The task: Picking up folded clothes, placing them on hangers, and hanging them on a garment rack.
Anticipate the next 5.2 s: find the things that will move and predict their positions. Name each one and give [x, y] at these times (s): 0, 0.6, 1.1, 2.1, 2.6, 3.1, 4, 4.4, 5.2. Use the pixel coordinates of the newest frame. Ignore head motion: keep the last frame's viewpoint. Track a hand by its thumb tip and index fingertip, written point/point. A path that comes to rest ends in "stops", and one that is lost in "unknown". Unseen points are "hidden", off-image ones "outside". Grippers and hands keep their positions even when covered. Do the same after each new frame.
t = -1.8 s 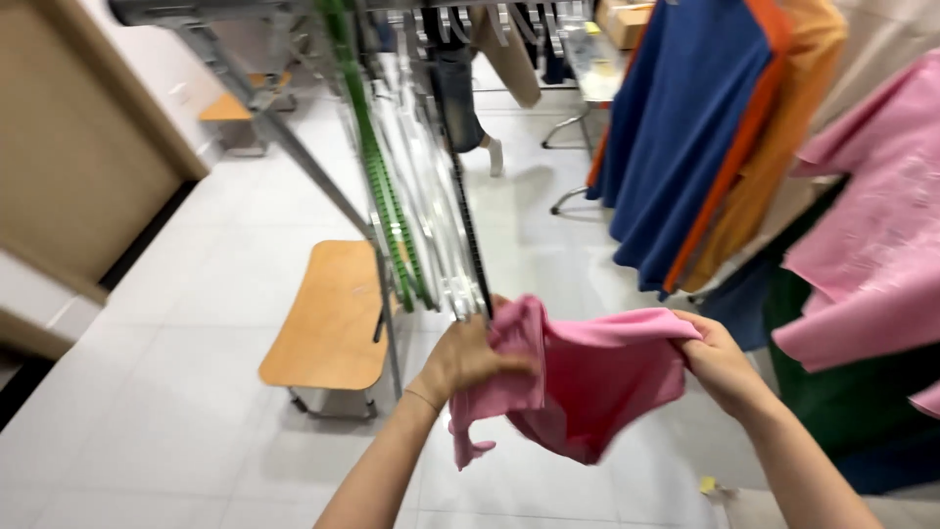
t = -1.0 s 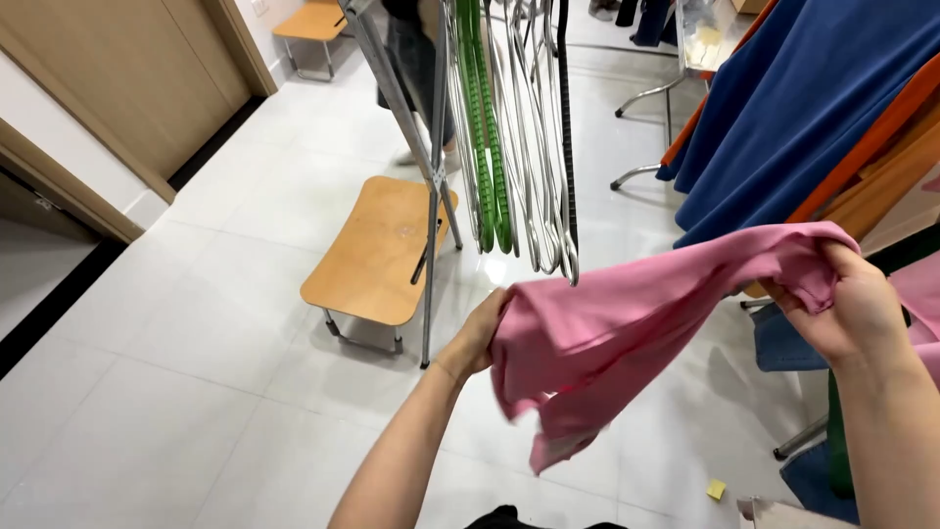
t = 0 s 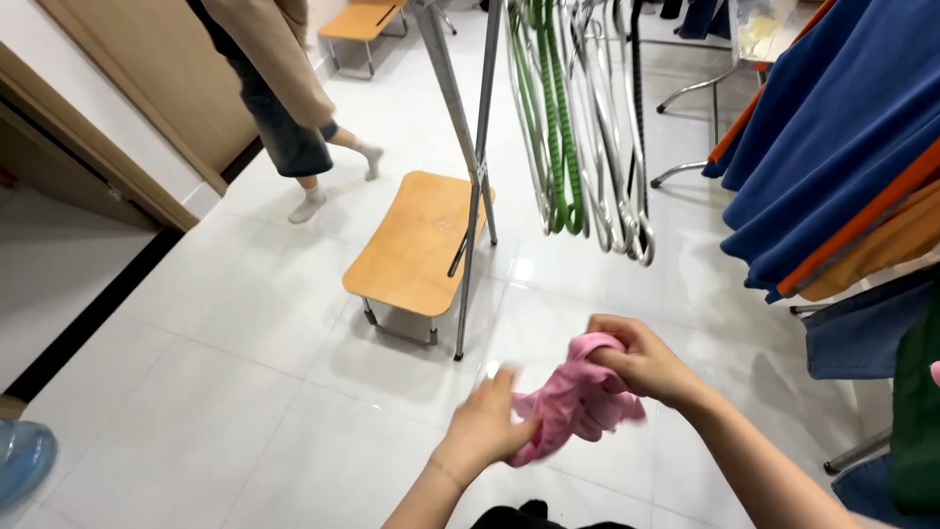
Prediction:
pink lace-trimmed top: [579, 400] [650, 410] [611, 418] [508, 323] [483, 345] [553, 383] [617, 398] [565, 421] [513, 401]
black plastic hanger: [639, 118] [639, 118] [639, 118] [648, 86] [780, 144] [708, 427] outside [926, 470] [704, 408]
left hand: [544, 411]/[519, 374] [604, 468]/[563, 460] [509, 392]/[508, 376] [484, 250]/[502, 255] [506, 266]/[525, 239] [575, 316]/[569, 291] [725, 329]/[689, 325] [650, 346]/[626, 336] [523, 342]/[513, 335]
right hand: [594, 352]/[607, 361] [719, 351]/[738, 361] [769, 420]/[755, 411] [652, 105]/[642, 141] [751, 203]/[764, 143] [761, 520]/[738, 465] [787, 502]/[753, 471] [657, 488]/[669, 460] [702, 437]/[692, 426]

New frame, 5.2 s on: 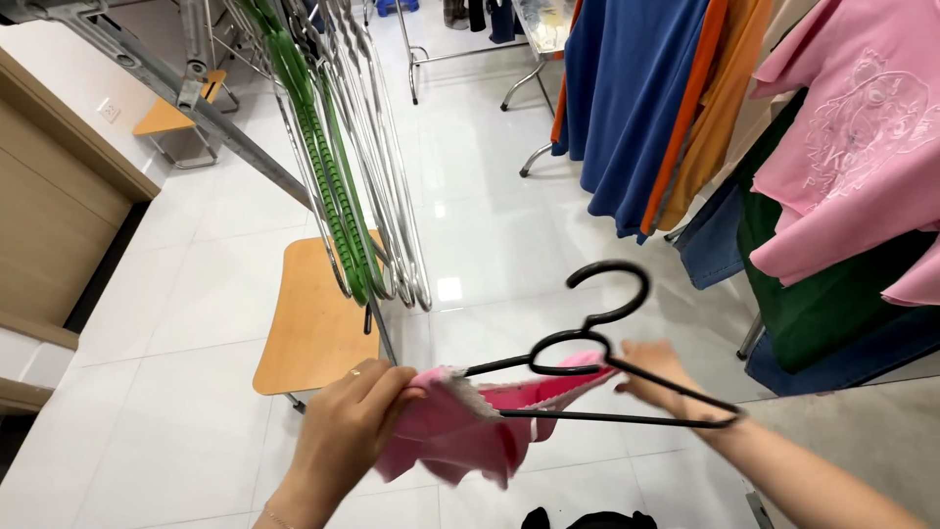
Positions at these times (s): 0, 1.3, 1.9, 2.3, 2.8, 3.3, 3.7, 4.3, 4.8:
pink lace-trimmed top: [463, 426] [552, 401] [684, 329] [787, 216] [822, 187] [779, 176] stops
black plastic hanger: [573, 379] [581, 307] [824, 145] outside outside outside hidden hidden hidden
left hand: [413, 387]/[406, 384] [460, 330]/[458, 324] [601, 215]/[571, 171] [650, 167]/[635, 141] [695, 133]/[697, 116] outside outside unknown
right hand: [620, 383]/[610, 377] [688, 332]/[692, 323] [914, 220]/[915, 218] outside outside outside unknown

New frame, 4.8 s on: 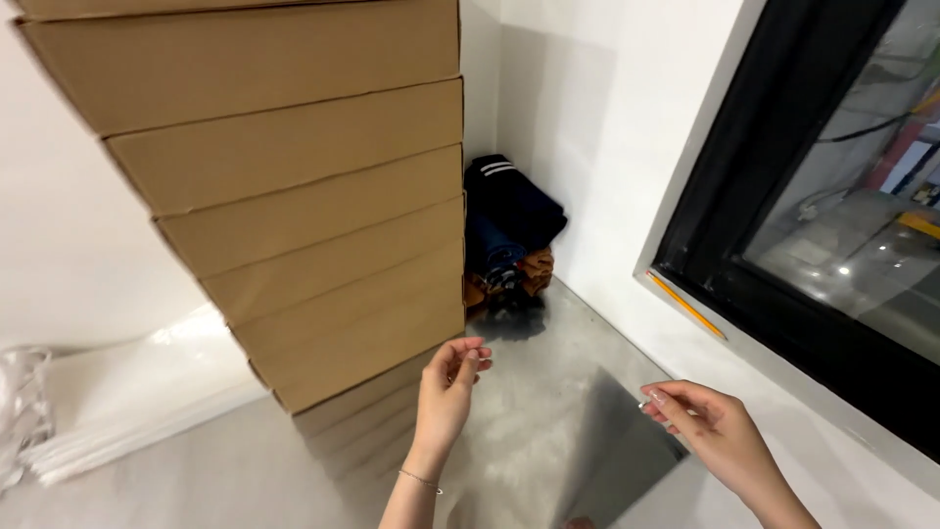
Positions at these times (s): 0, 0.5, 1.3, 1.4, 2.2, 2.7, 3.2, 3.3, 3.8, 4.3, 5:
navy garment with white stripes: [517, 198] [517, 198] [559, 201] [564, 240] outside outside hidden hidden hidden hidden hidden
left hand: [471, 355]/[484, 348] [480, 301]/[489, 298] [452, 342]/[453, 337] [462, 354]/[449, 347] outside unknown
right hand: [658, 399]/[642, 397] [558, 274]/[570, 237] [588, 209]/[590, 188] [616, 265]/[599, 231] outside outside outside outside outside outside unknown

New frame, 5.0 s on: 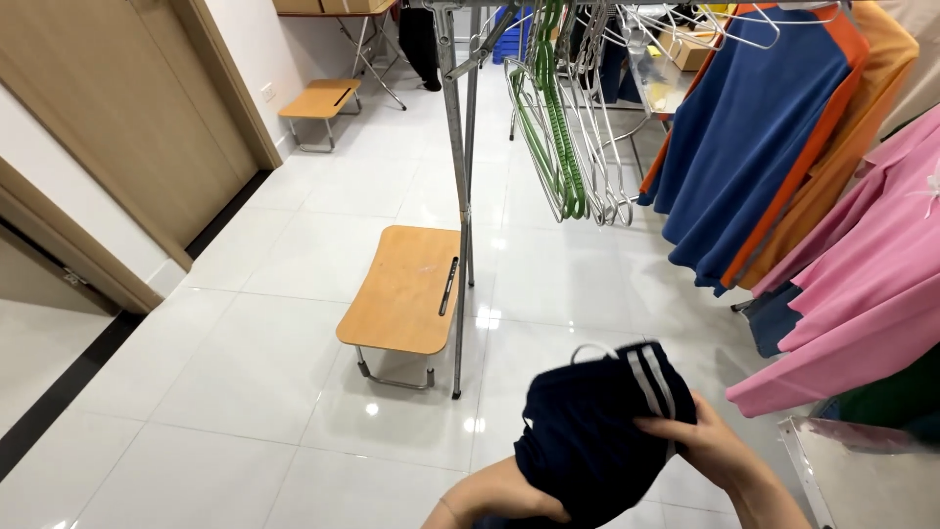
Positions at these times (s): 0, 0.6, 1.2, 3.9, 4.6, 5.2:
navy garment with white stripes: [595, 433] [642, 458] [689, 406] [606, 417] [598, 429] [790, 298]
silver metal hanger: hidden hidden hidden hidden [690, 378] [910, 182]
left hand: [564, 505]/[573, 468] [604, 454]/[615, 419] [633, 419]/[625, 380] [630, 352]/[601, 340] [579, 348]/[560, 341] [633, 307]/[612, 273]
right hand: [643, 421]/[639, 394] [690, 383]/[687, 349] [760, 336]/[758, 315] unknown

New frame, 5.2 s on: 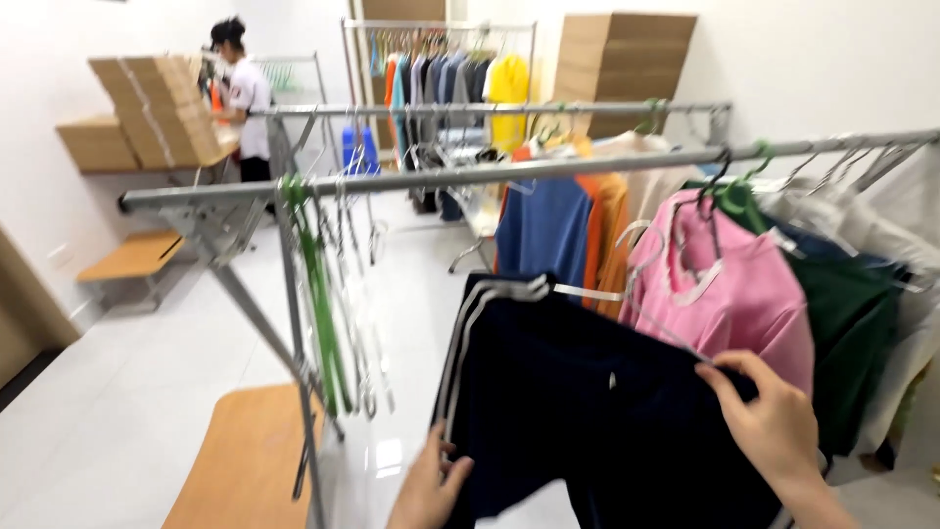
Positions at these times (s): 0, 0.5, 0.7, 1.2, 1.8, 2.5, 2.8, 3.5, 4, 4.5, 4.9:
navy garment with white stripes: [595, 411] [635, 326] [638, 312] [645, 330] stops
silver metal hanger: [624, 309] [667, 217] [669, 210] [690, 215] [690, 215] hidden hidden hidden hidden hidden hidden
left hand: [467, 460]/[443, 423] [537, 376]/[535, 351] [545, 381]/[547, 365] [600, 417]/[618, 407] outside unknown
right hand: [704, 373]/[714, 369] [698, 248]/[702, 251] [685, 264]/[695, 253] [895, 495]/[853, 463] unknown

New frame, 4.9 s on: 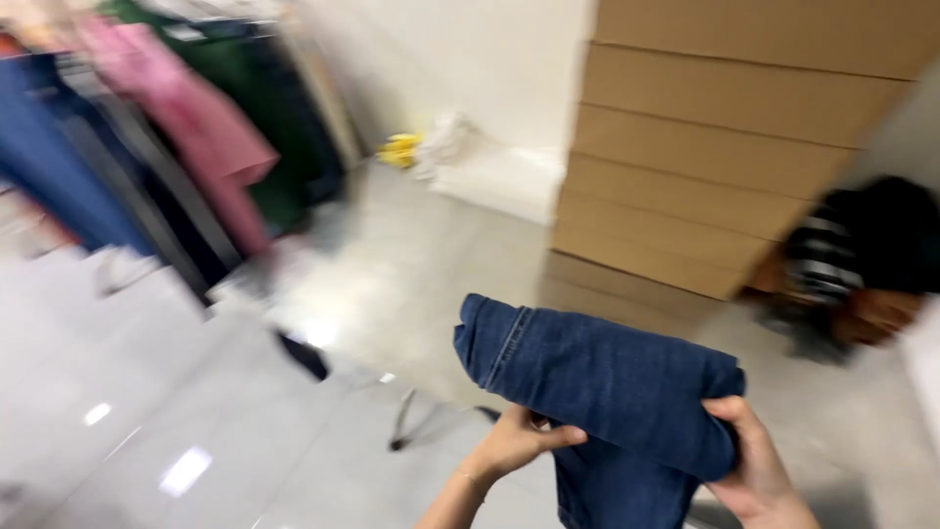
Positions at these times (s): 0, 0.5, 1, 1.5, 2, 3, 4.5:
blue jeans: [609, 389] [265, 493] outside outside outside outside outside
left hand: [581, 433]/[564, 390] outside outside outside outside outside outside
right hand: [707, 408]/[684, 405] [366, 418]/[348, 464] [247, 524]/outside outside outside outside outside

